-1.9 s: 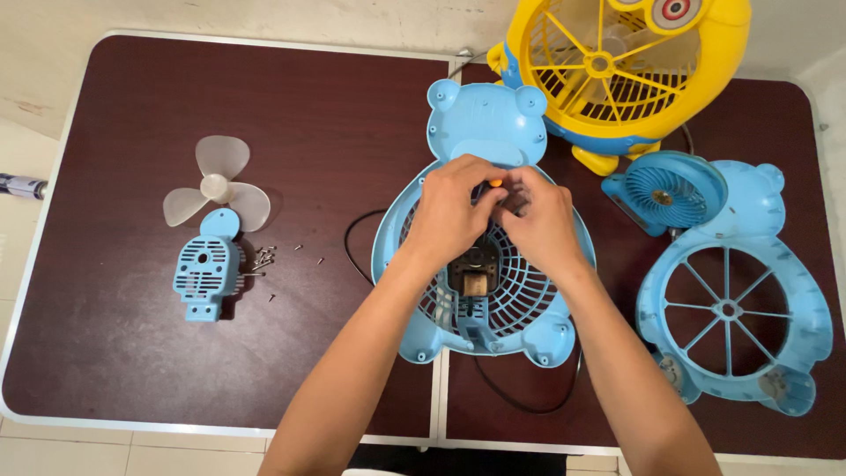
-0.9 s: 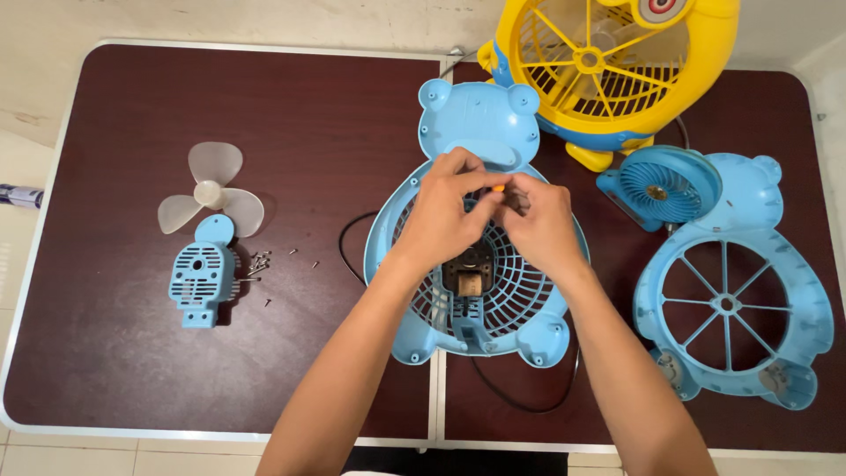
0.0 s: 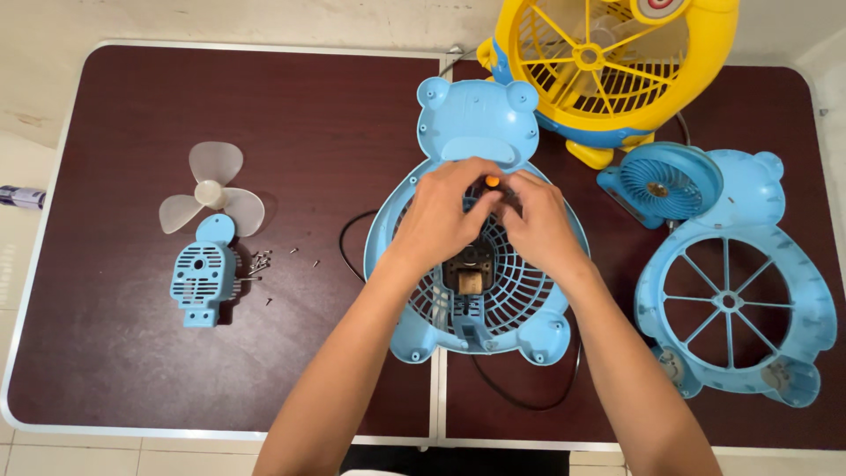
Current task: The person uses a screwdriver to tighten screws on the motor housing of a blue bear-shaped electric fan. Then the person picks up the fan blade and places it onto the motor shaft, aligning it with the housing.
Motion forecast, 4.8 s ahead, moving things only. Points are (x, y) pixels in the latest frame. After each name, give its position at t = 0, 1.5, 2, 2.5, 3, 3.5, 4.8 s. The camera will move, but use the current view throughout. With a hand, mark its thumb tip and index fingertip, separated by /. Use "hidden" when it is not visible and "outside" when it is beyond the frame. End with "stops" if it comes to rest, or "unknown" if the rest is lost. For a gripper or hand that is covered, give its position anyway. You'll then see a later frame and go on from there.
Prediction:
orange and black screwdriver: (490, 189) (499, 195) (506, 197) (503, 193) (494, 191) stops
left hand: (493, 196)/(496, 177) (513, 201)/(507, 178) (508, 203)/(521, 180) (508, 195)/(501, 185) (501, 189)/(507, 172) (498, 199)/(506, 183) (511, 197)/(493, 170)

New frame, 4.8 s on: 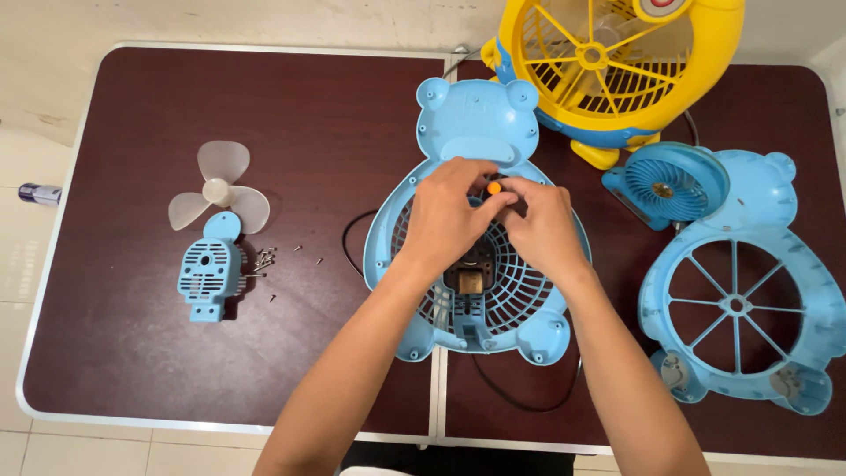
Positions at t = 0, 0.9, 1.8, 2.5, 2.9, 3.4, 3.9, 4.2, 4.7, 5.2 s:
orange and black screwdriver: (492, 194) (501, 195) (483, 180) (471, 185) (475, 190) (477, 193) (477, 190) (468, 190) (464, 193) (460, 188)
left hand: (513, 197)/(495, 170) (518, 197)/(504, 184) (485, 192)/(480, 164) (471, 196)/(469, 172) (467, 203)/(483, 175) (478, 194)/(482, 176) (478, 197)/(472, 181) (470, 198)/(475, 177) (484, 199)/(452, 179) (477, 191)/(449, 176)
right hand: (500, 207)/(494, 185) (506, 204)/(497, 179) (483, 201)/(491, 192) (479, 203)/(476, 184) (471, 205)/(466, 182) (473, 208)/(476, 186) (476, 203)/(487, 189) (479, 216)/(477, 199) (479, 224)/(485, 202) (473, 226)/(471, 202)

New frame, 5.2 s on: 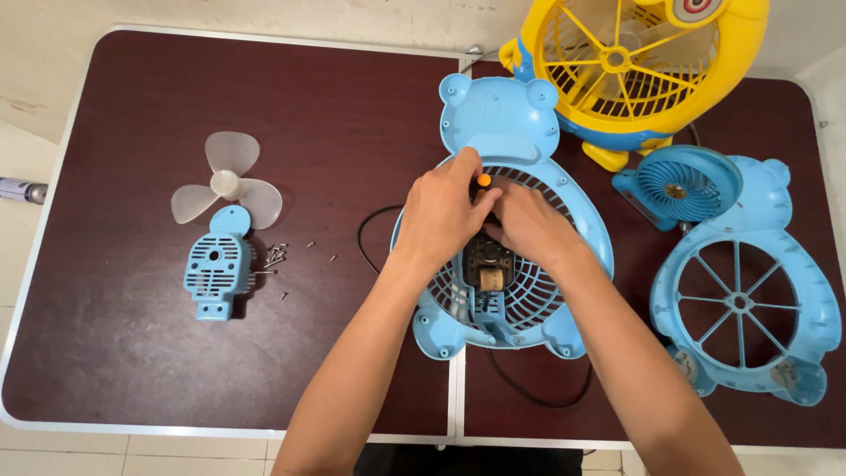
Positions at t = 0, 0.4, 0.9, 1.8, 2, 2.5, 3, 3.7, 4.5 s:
right hand: (485, 227)/(484, 203) (486, 226)/(486, 200) (490, 226)/(482, 203) (482, 223)/(489, 209) (485, 219)/(492, 211) (494, 207)/(487, 200) (483, 216)/(488, 213) (477, 219)/(491, 207) (486, 216)/(490, 207)

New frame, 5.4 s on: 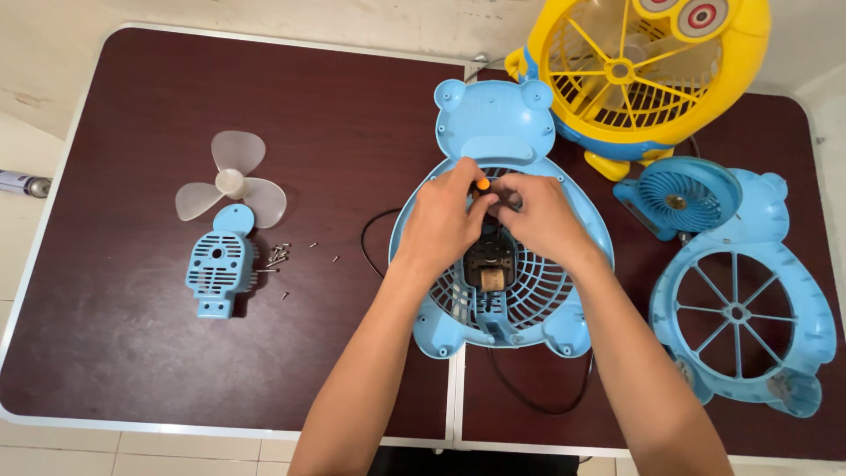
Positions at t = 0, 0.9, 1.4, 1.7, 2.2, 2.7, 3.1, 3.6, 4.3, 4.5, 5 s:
left hand: (495, 197)/(477, 179) (487, 195)/(497, 170) (488, 196)/(496, 171) (493, 197)/(500, 174) stops
right hand: (496, 209)/(491, 191) (486, 202)/(493, 191) (489, 204)/(496, 197) (486, 204)/(483, 176) (488, 208)/(482, 186) (490, 201)/(486, 182) (491, 203)/(487, 184) (491, 203)/(487, 184) (491, 209)/(498, 185) (495, 204)/(486, 185) (488, 211)/(489, 182)

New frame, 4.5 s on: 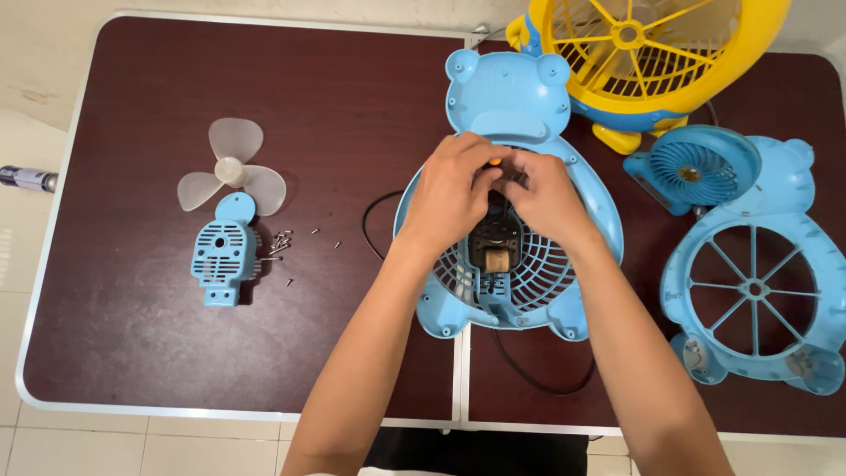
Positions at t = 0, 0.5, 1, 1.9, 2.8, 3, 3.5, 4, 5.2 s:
orange and black screwdriver: (494, 168) (491, 164) (496, 164) (492, 174) (444, 202) (445, 202) (380, 228) (333, 279) (330, 290)
left hand: (498, 173)/(509, 153) (496, 166)/(506, 149) (507, 168)/(492, 136) (493, 195)/(495, 164) (474, 228)/(466, 226) (485, 228)/(473, 216) (368, 244)/(386, 195) (326, 290)/(329, 266) (270, 262)/(253, 236)
right hand: (498, 181)/(489, 163) (491, 189)/(492, 159) (491, 182)/(499, 171) (519, 242)/(514, 217) (521, 240)/(519, 224) (518, 244)/(516, 216) (429, 263)/(419, 224) (367, 290)/(354, 273) (305, 239)/(300, 208)

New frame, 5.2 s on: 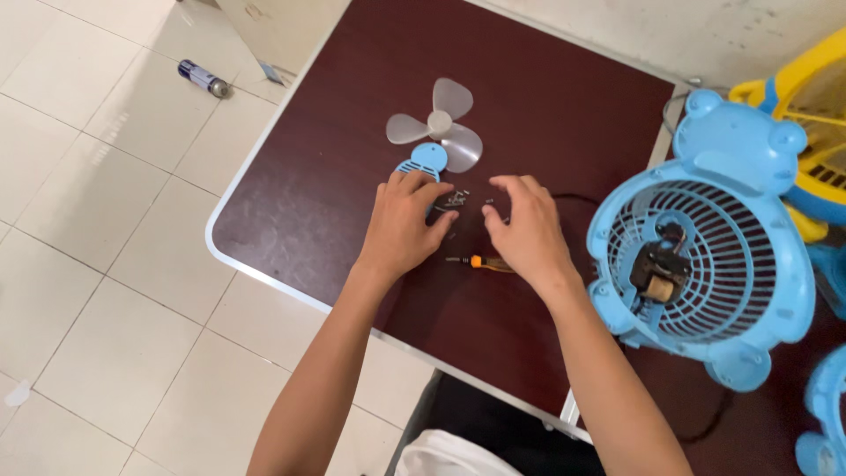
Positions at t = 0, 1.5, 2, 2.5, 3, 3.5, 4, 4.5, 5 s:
translucent three-blade fan propeller: (439, 123) (515, 109) (727, 238) (721, 265) (709, 262) (705, 262) (682, 263) stops
left hand: (452, 218)/(449, 190) (512, 142)/(505, 63) (713, 262)/(735, 204) (711, 281)/(728, 245) (697, 274)/(708, 243) (694, 266)/(704, 245) (671, 248)/(655, 217) (671, 255)/(646, 251) (667, 261)/(647, 252)
right hand: (487, 210)/(494, 182) (580, 122)/(571, 118) (732, 252)/(725, 224) (704, 285)/(717, 248) (697, 279)/(708, 248) (695, 280)/(702, 251) (689, 265)/(689, 261) (682, 265)/(675, 266) (677, 264)/(667, 266)

